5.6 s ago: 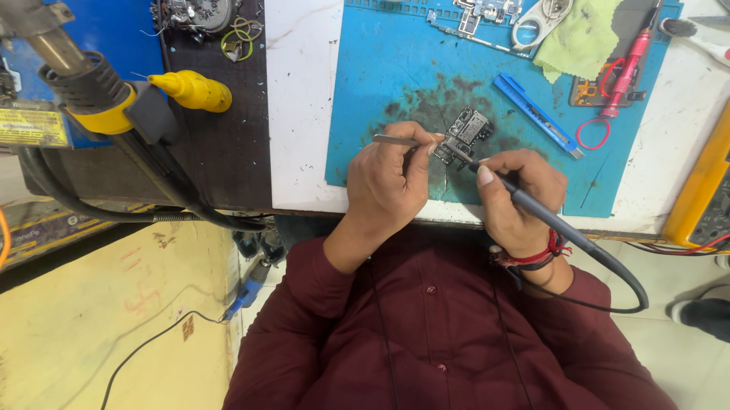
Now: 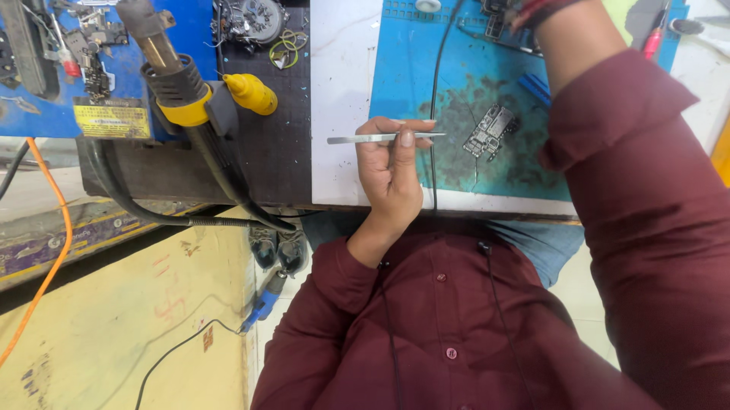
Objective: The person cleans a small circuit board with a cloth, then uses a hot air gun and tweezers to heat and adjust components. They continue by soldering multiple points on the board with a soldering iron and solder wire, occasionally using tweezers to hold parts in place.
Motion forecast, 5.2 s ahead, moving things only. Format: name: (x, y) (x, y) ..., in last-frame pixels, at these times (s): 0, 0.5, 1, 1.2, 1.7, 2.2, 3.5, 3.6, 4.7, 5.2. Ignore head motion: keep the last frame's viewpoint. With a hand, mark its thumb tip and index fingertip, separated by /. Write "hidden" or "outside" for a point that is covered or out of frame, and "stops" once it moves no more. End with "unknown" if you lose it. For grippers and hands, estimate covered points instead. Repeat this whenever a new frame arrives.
grey soldering iron: hidden hidden hidden (630, 170) (553, 196) (550, 194) (548, 193) stops
metal tweezers: (386, 138) (385, 136) (390, 138) (425, 135) (444, 140) stops
left hand: (407, 134)/(398, 124) (406, 131)/(397, 122) (414, 135)/(404, 125) (452, 136)/(442, 126) (472, 136)/(461, 136) stops

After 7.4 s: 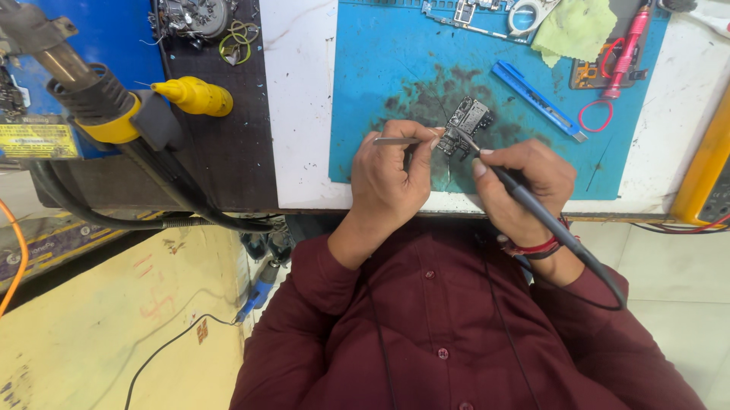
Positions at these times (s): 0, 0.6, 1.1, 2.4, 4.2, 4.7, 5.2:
grey soldering iron: (521, 195) (520, 194) (521, 191) (524, 193) hidden hidden (560, 35)
metal tweezers: (408, 141) (407, 142) (407, 141) (409, 140) (368, 142) (366, 143) (390, 144)
left hand: (434, 139)/(426, 136) (434, 140)/(425, 137) (433, 138)/(425, 136) (435, 138)/(427, 135) (396, 138)/(381, 124) (394, 138)/(380, 123) (420, 140)/(413, 133)

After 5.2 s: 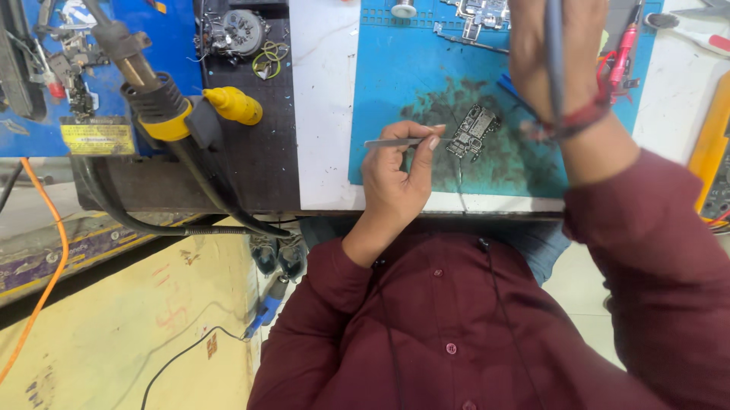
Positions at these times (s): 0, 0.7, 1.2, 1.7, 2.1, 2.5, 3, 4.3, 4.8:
grey soldering iron: (554, 40) (538, 197) (534, 193) (530, 189) stops
metal tweezers: (407, 141) (428, 147) (427, 145) (427, 144) (427, 146) (427, 146) (427, 146) (422, 144) (428, 144)
left hand: (434, 136)/(428, 131) (453, 143)/(456, 135) stops
right hand: (521, 10)/outside (497, 161)/(506, 158) (491, 157)/(499, 154) (488, 157)/(496, 152) (487, 157)/(495, 153) (486, 157)/(495, 153) (486, 158)/(495, 153) (492, 155)/(503, 150) (488, 156)/(498, 153)

